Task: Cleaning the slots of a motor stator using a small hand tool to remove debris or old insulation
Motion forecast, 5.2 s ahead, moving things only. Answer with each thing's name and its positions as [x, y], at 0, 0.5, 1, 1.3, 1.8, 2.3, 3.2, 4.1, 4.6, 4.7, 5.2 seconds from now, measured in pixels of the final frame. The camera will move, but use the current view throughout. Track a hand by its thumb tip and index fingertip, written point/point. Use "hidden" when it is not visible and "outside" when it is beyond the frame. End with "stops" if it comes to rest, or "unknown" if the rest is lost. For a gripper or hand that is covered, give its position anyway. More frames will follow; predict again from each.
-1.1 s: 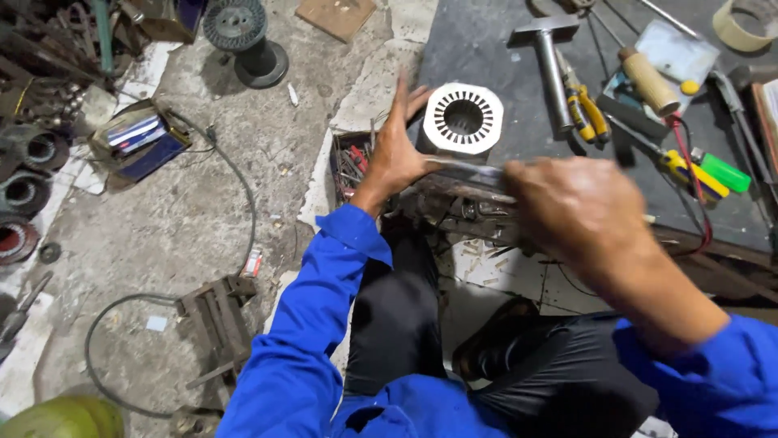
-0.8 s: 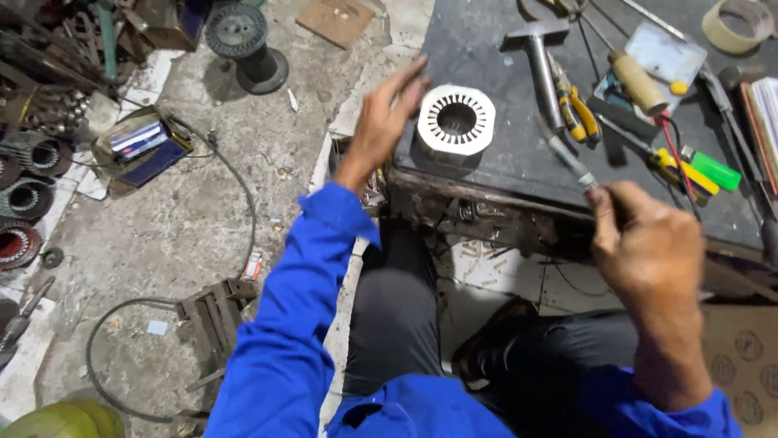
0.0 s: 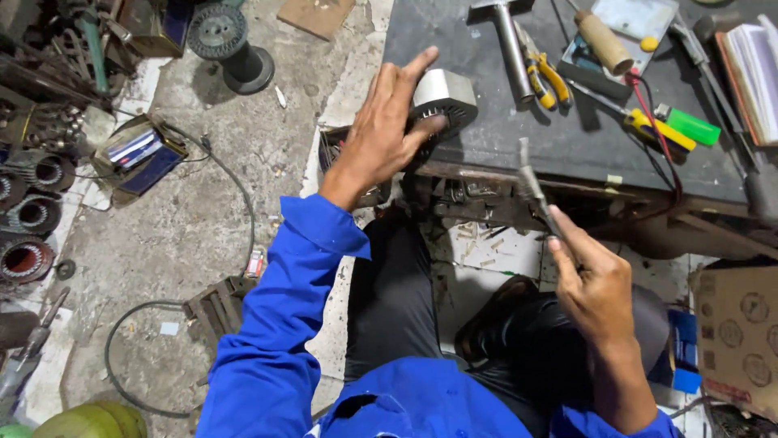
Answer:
slotted metal motor stator: [442, 103] [440, 105] [440, 103] [442, 105] [426, 110] [422, 107] [381, 133] [376, 136] stops
small metal wire brush: [545, 209] [451, 145] [452, 158] [460, 150] [528, 236] [541, 230] [434, 156] [420, 196] [439, 187] [427, 163] [438, 212]
left hand: [446, 117]/[431, 49] [420, 103]/[427, 68] [419, 102]/[425, 70] [424, 102]/[431, 69] [401, 91]/[420, 63] [473, 105]/[439, 89] [370, 111]/[370, 88] [361, 113]/[363, 91] [357, 114]/[359, 92] [354, 110]/[358, 90] [360, 116]/[366, 98]
right hand: [555, 244]/[552, 208] [473, 174]/[455, 149] [465, 166]/[498, 223] [484, 175]/[475, 166] [542, 270]/[538, 240] [549, 261]/[550, 232] [452, 193]/[436, 157] [449, 237]/[429, 203] [460, 218]/[450, 190] [447, 204]/[436, 170] [457, 245]/[449, 213]

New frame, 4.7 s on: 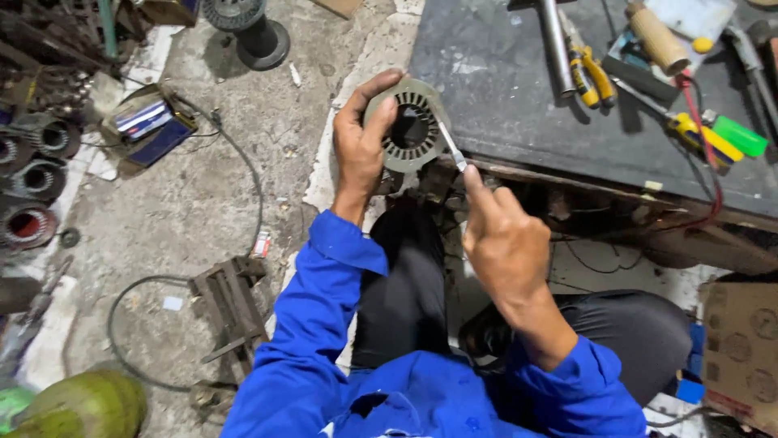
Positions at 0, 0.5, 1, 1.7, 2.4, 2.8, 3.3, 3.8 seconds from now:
slotted metal motor stator: [407, 125] [411, 131] [481, 98] [472, 107] [451, 102] [454, 96] [415, 62] [454, 37]
small metal wire brush: [459, 159] [467, 211] [527, 203] [482, 156] [540, 189] [526, 201] [623, 76] [608, 64]
left hand: [391, 99]/[396, 79] [399, 107]/[407, 88] [489, 58]/[502, 62] [452, 64]/[482, 78] [418, 59]/[458, 56] [466, 105]/[437, 40] [372, 61]/[376, 77] [438, 29]/[422, 36]
right hand: [477, 204]/[469, 168] [484, 246]/[479, 213] [543, 238]/[542, 208] [505, 182]/[489, 156] [561, 224]/[556, 195] [541, 236]/[535, 203] [640, 147]/[621, 105] [628, 134]/[613, 89]

